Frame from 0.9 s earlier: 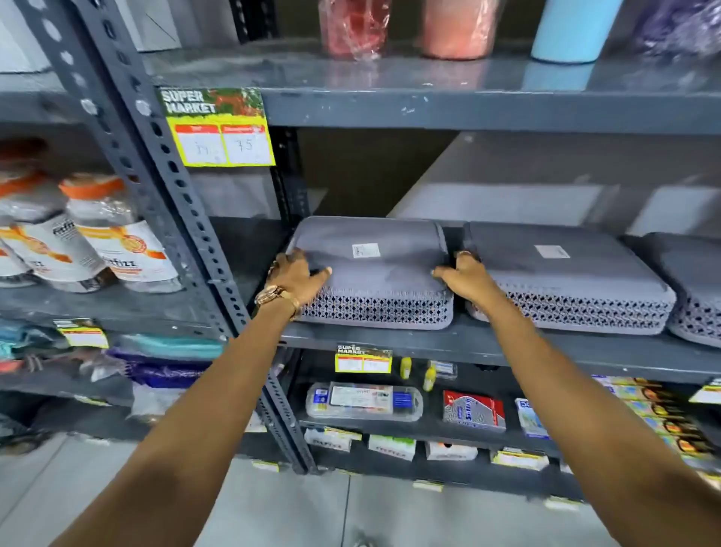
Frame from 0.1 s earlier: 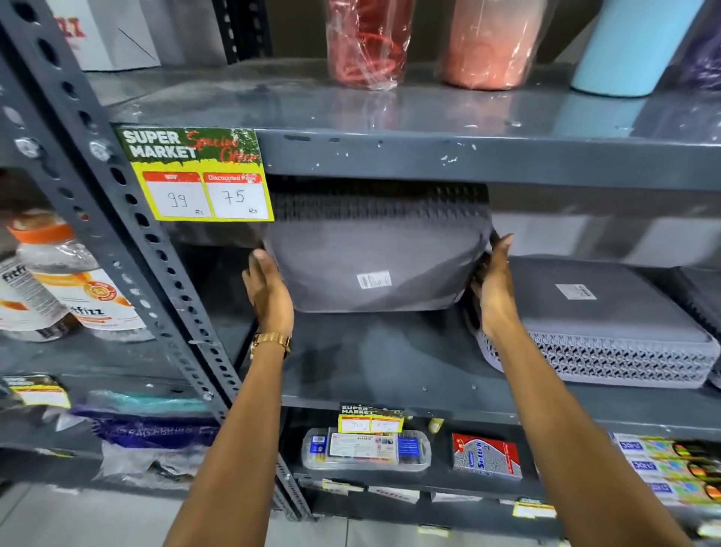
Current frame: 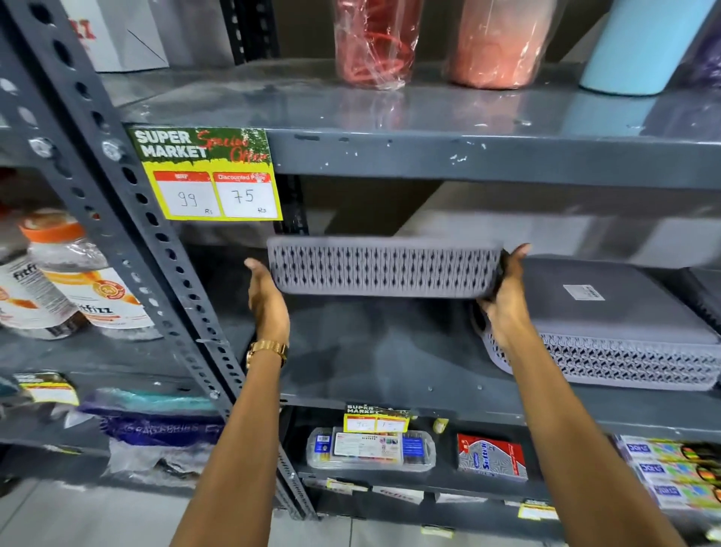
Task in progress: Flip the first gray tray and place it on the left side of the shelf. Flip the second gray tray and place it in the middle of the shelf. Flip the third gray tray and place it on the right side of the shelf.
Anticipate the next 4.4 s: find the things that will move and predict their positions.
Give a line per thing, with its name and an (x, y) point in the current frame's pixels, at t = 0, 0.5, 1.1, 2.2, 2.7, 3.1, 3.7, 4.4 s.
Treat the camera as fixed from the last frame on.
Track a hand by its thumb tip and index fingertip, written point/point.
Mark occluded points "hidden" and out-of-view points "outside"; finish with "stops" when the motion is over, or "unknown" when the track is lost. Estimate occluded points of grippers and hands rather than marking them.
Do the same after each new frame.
gray perforated plastic tray: (385, 267) (375, 321) (331, 317) stops
gray perforated plastic tray: (600, 319) (600, 319) (600, 319) (646, 293) (603, 333) (614, 334) stops
gray perforated plastic tray: (707, 299) (707, 299) (707, 299) (707, 299) (707, 299) (707, 299) outside outside
left hand: (247, 252)/(259, 265) (289, 320)/(260, 309) (498, 287)/(483, 267) (527, 254)/(505, 272) (551, 336)/(491, 336) (644, 314)/(599, 337) outside/(715, 304) outside
right hand: (520, 239)/(484, 248) (447, 303)/(459, 307) (621, 272)/(612, 272) outside (705, 331)/(709, 340) outside outside outside

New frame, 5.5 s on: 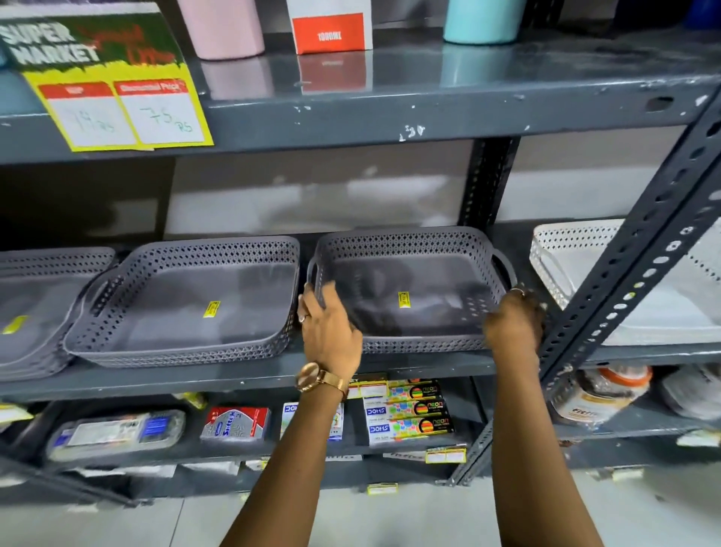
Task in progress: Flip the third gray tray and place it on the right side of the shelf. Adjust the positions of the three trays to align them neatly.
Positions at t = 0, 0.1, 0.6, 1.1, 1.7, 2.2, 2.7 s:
gray perforated plastic tray: (36, 312) (36, 312) (26, 310) (75, 306) (90, 289) (83, 299) (71, 312)
gray perforated plastic tray: (197, 301) (197, 301) (197, 301) (188, 309) (199, 281) (192, 297) (183, 315)
gray perforated plastic tray: (410, 290) (406, 290) (388, 295) (357, 302) (357, 280) (353, 298) (355, 315)
left hand: (344, 329)/(329, 284) (343, 319)/(330, 280) (96, 318)/(72, 299) (69, 334)/(67, 317) (93, 299)/(91, 290) (79, 319)/(78, 302) (58, 343)/(61, 327)
right hand: (497, 319)/(520, 300) (467, 306)/(493, 288) (261, 317)/(313, 315) (282, 326)/(307, 312) (286, 284)/(306, 286) (281, 302)/(306, 306) (280, 323)/(304, 323)

